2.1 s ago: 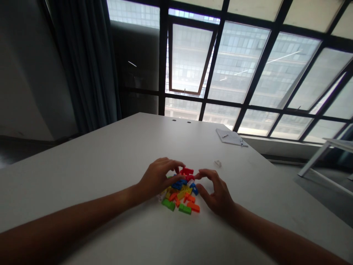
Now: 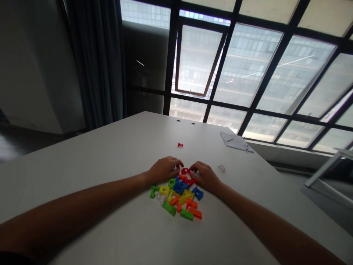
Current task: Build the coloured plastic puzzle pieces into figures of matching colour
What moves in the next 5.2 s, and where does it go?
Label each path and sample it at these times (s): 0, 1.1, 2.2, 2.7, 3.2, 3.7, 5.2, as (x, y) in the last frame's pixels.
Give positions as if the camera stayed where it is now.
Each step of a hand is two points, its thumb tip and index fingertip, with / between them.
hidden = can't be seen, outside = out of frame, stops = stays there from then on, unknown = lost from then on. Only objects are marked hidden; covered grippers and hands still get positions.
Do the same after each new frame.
red ring-shaped puzzle piece: (186, 172) (188, 165) (188, 167) (189, 166) (186, 163) (182, 149) (184, 147)
left hand: (180, 170)/(184, 168) (185, 170)/(185, 164) (186, 170)/(185, 165) (185, 170)/(185, 165) (184, 165)/(184, 162) (182, 150)/(179, 148) (186, 179)/(187, 180)
right hand: (192, 174)/(191, 172) (192, 170)/(191, 167) (194, 170)/(193, 169) (193, 170)/(192, 167) (192, 169)/(190, 164) (194, 169)/(190, 166) (201, 183)/(194, 182)

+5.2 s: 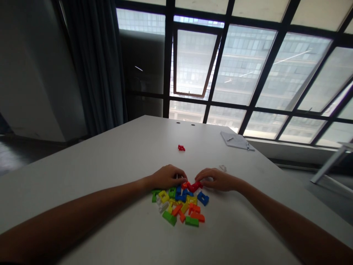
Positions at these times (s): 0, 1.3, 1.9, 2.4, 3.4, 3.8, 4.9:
red slotted puzzle piece: (195, 186) (189, 167) (190, 168) (190, 167) (189, 165) (180, 155) (181, 151)
left hand: (187, 181)/(187, 181) (186, 170)/(188, 165) (186, 171)/(188, 166) (187, 172)/(187, 165) (186, 169)/(187, 165) (180, 155)/(177, 155) (185, 187)/(182, 184)
right hand: (201, 184)/(195, 183) (192, 171)/(190, 166) (191, 172)/(191, 168) (193, 172)/(192, 166) (193, 170)/(192, 164) (195, 170)/(192, 168) (191, 184)/(186, 184)

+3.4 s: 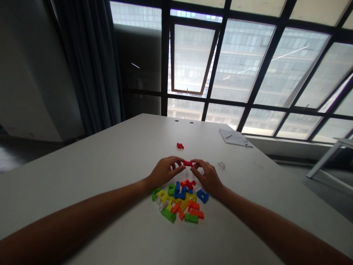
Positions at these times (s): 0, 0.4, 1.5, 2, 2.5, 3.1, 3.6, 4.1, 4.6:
red slotted puzzle piece: (188, 163) (179, 153) (179, 149) stops
orange puzzle piece: (184, 183) (184, 183) (184, 183) (183, 178) (186, 176) (190, 169) (190, 164) stops
left hand: (185, 167)/(185, 163) (179, 153)/(176, 153) (184, 184)/(180, 182) (185, 172)/(184, 172) (186, 181)/(185, 176) (187, 168)/(188, 167) (187, 167)/(189, 162) stops
right hand: (191, 168)/(191, 162) (194, 168)/(190, 166) (190, 181)/(185, 182) (190, 175)/(186, 175) (191, 174)/(187, 174) (192, 171)/(190, 168) (193, 167)/(192, 167) (195, 167)/(193, 164) (195, 167)/(193, 164)

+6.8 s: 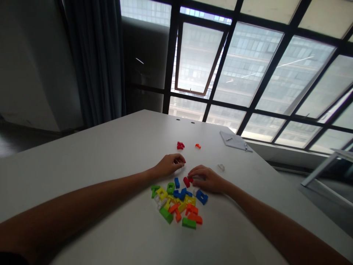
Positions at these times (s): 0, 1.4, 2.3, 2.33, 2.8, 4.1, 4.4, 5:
red T-shaped puzzle piece: (188, 181) (190, 164) (192, 162) (192, 163) (192, 166) (178, 145) stops
white puzzle piece: (195, 190) (195, 190) (195, 190) (195, 190) (195, 190) (195, 190) (195, 190) (192, 170)
left hand: (185, 165)/(185, 164) (189, 169)/(189, 161) (190, 168)/(189, 161) (190, 167)/(189, 161) (189, 166)/(188, 165) (176, 147)/(177, 143) (179, 162)/(180, 161) (187, 174)/(188, 169)
right hand: (193, 183)/(188, 178) (194, 168)/(195, 160) (195, 164)/(195, 160) (195, 164)/(195, 161) (194, 164)/(194, 169) (193, 172)/(190, 171) (195, 186)/(193, 178) (194, 174)/(193, 171)

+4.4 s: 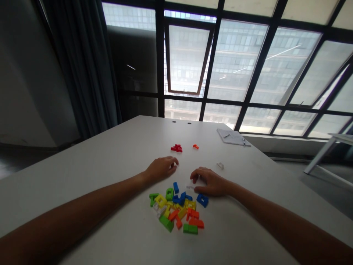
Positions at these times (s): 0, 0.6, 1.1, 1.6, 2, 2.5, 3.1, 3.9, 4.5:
white puzzle piece: (191, 187) (188, 174) (189, 175) (188, 175) (190, 171) (225, 162) (225, 164) (224, 168) (224, 168)
blue slotted puzzle piece: (202, 199) (202, 199) (202, 199) (202, 199) (202, 199) (202, 199) (202, 199) (187, 172) (188, 171)
left hand: (177, 166)/(178, 164) (186, 177)/(186, 172) (187, 176)/(186, 173) (186, 177)/(186, 173) (186, 176)/(187, 171) (185, 177)/(187, 175) (185, 178)/(187, 177) (187, 177)/(188, 170) (187, 176)/(186, 170)
right hand: (195, 188)/(192, 181) (192, 176)/(192, 173) (192, 179)/(191, 173) (192, 179)/(192, 172) (196, 172)/(195, 167) (230, 163)/(229, 163) (220, 181)/(217, 179) (192, 176)/(189, 170) (192, 176)/(191, 166)

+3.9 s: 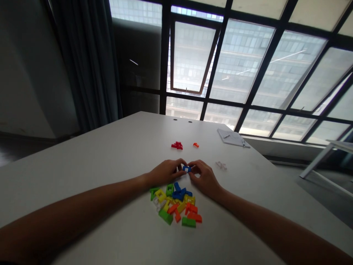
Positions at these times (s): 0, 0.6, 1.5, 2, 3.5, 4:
blue slotted puzzle piece: (187, 169) (187, 168) (194, 166) (213, 148) stops
blue bar puzzle piece: (177, 187) (177, 187) (177, 187) (177, 187) (187, 169) (187, 169)
right hand: (191, 172)/(189, 167) (191, 173)/(191, 164) (197, 169)/(194, 166) (214, 147)/(215, 145) (190, 172)/(189, 165) (191, 173)/(189, 165)

